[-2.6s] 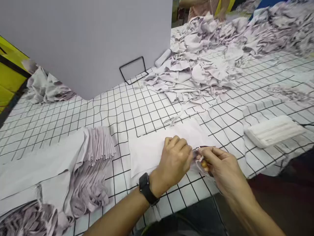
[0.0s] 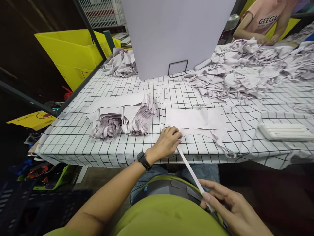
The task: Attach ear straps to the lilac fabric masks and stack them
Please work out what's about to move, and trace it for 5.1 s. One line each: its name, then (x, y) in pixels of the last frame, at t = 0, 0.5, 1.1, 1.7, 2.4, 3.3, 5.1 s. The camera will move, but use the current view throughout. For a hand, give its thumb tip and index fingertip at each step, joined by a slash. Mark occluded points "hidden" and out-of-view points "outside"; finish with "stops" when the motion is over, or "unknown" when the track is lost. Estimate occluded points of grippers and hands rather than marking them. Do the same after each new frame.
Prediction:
lilac fabric piece with straps: (195, 122) (196, 121) (195, 119) (196, 119) (196, 119) (195, 120) (201, 116)
small orange-handled tool: hidden (217, 178) (194, 159) (196, 145) (197, 131) (197, 128) hidden
left hand: (180, 141)/(181, 140) (181, 143)/(190, 143) (190, 147)/(194, 150) (186, 140)/(187, 145) (187, 125)/(187, 126) (188, 126)/(186, 131) (167, 105)/(168, 104)
right hand: (200, 194)/(194, 186) (212, 167)/(201, 157) (191, 149)/(185, 146) (193, 135)/(192, 141) (190, 118)/(193, 129) (188, 118)/(193, 128) unknown

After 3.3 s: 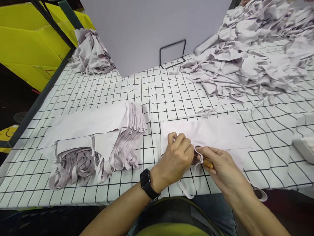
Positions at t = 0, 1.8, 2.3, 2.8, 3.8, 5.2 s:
lilac fabric piece with straps: (202, 139) (210, 135) (275, 123) outside (71, 137) (71, 137)
left hand: (192, 149)/(189, 156) (160, 123)/(162, 121) (110, 83)/(115, 75) unknown

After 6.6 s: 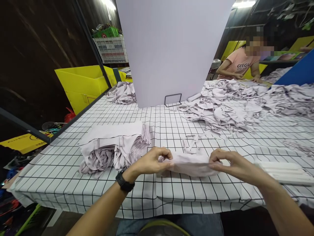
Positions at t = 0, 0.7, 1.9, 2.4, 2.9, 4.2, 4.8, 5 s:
lilac fabric piece with straps: (191, 164) (205, 157) (187, 174) (192, 173) (216, 162) hidden (207, 182) (196, 169)
left hand: (176, 166)/(171, 166) (170, 147)/(165, 147) (210, 152)/(195, 146) (206, 146)/(192, 145) (179, 104)/(161, 110) (147, 88)/(158, 67) (159, 152)/(164, 150) (160, 147)/(165, 146)
right hand: (208, 165)/(213, 171) (234, 137)/(236, 144) (200, 138)/(199, 144) (205, 145)/(205, 153) (248, 161)/(247, 171) unknown

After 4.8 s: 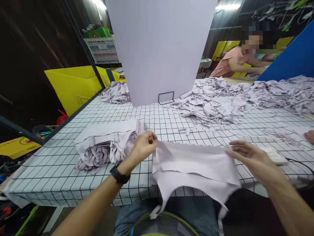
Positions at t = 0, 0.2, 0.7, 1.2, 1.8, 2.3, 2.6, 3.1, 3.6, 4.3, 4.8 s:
lilac fabric piece with straps: (195, 167) (187, 159) (181, 151) (182, 153) (181, 154) (180, 154) (181, 152) (180, 153) (185, 154) (186, 152) (185, 149)
left hand: (153, 145)/(157, 143) (155, 142)/(159, 140) (204, 160)/(209, 158) (213, 169)/(215, 162) (212, 169)/(216, 163) (213, 172)/(215, 163) (213, 171)/(215, 162) (212, 171)/(214, 162) (220, 176)/(226, 176) (213, 182)/(218, 187) (197, 162)/(200, 163)
right hand: (225, 150)/(230, 145) (206, 141)/(210, 139) (224, 175)/(227, 186) (225, 193)/(223, 194) (224, 187)/(217, 187) (215, 189)/(211, 195) (233, 225)/(224, 225) outside (253, 223)/(241, 212) (217, 186)/(210, 191) (211, 169)/(209, 174)

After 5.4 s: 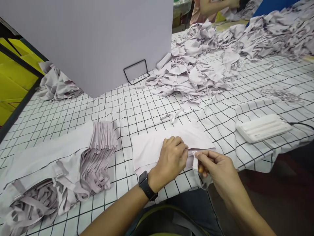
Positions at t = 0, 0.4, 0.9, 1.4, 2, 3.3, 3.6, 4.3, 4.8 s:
lilac fabric piece with straps: (169, 144) (168, 145) (168, 145) (174, 148) (172, 159) (167, 166) (167, 160) (170, 152) (169, 151)
small orange-handled tool: (202, 170) (200, 163) (201, 165) hidden hidden outside (180, 222) (169, 186) (167, 172)
left hand: (186, 149)/(188, 152) (188, 149)/(188, 156) (187, 151)/(186, 159) (177, 162)/(181, 156) (164, 185)/(163, 177) (168, 230)/(172, 231) (162, 213)/(168, 217) (159, 158)/(162, 160) (160, 158)/(162, 162)
right hand: (192, 151)/(196, 162) (191, 146)/(197, 157) (186, 149)/(198, 160) (196, 194)/(200, 204) (160, 225)/(164, 223) (172, 223)/(170, 214) (168, 212)/(166, 205) (158, 168)/(167, 178) (158, 158)/(164, 162)

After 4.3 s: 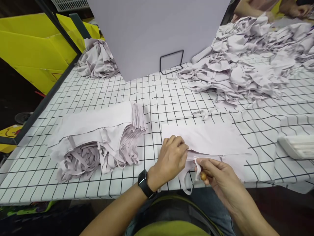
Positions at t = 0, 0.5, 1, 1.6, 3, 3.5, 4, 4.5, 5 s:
lilac fabric piece with straps: (202, 146) (202, 145) (201, 144) (201, 145) (208, 148) (298, 216) outside (99, 128) (89, 127)
small orange-handled tool: (204, 176) (200, 163) (200, 164) (203, 170) hidden hidden hidden hidden hidden
left hand: (185, 150)/(188, 152) (189, 150)/(189, 154) (188, 151)/(187, 156) (185, 153)/(186, 160) (163, 131)/(165, 132) (147, 140)/(154, 137) unknown
right hand: (195, 157)/(198, 169) (192, 149)/(194, 154) (189, 149)/(198, 158) (186, 152)/(197, 166) (245, 125)/(243, 127) unknown

